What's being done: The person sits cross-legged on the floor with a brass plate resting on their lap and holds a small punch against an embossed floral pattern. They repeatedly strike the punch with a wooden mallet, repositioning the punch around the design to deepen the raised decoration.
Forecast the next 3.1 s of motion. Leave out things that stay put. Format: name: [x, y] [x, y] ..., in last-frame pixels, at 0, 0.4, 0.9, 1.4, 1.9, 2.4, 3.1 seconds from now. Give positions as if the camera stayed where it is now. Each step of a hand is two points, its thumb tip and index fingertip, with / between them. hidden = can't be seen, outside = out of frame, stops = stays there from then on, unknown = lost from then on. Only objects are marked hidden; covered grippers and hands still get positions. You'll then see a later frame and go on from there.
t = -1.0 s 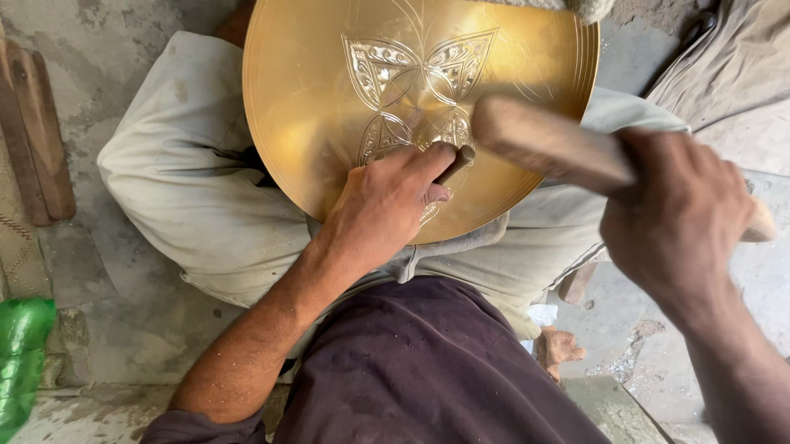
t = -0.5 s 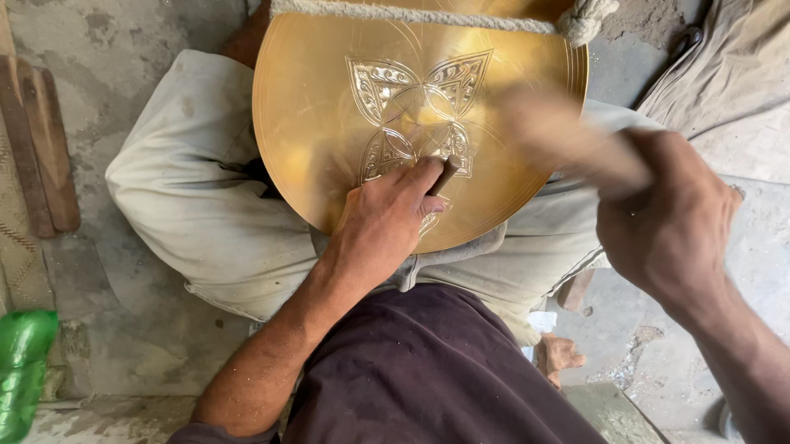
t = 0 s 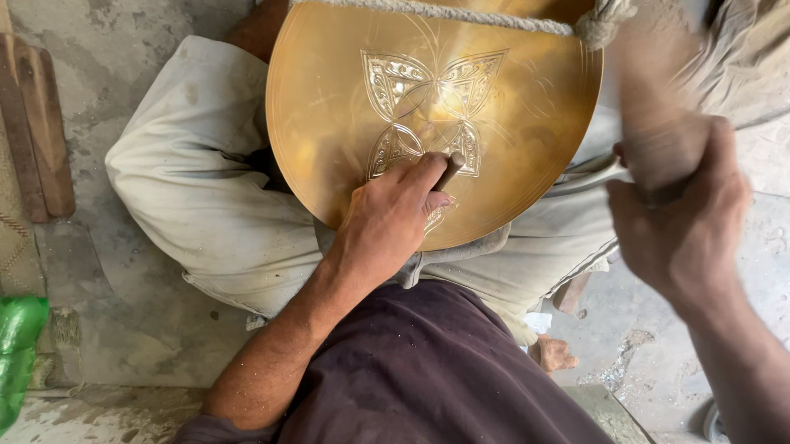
wooden mallet: [664, 130] [623, 148] [598, 156] [586, 157] [586, 158] [570, 156] [573, 131]
small metal punch: [447, 174] [449, 177] [439, 174] [435, 180] [433, 176] [424, 177] [414, 175]
left hand: [450, 198]/[444, 167] [449, 199]/[443, 169] [444, 196]/[435, 167] [443, 196]/[434, 165] [441, 196]/[431, 166] [434, 196]/[417, 169] [429, 193]/[412, 172]
right hand: [627, 163]/[649, 122] [631, 170]/[648, 132] [622, 156]/[608, 135] [619, 152]/[624, 127] [621, 147]/[605, 123] [614, 148]/[605, 114] [597, 146]/[597, 121]

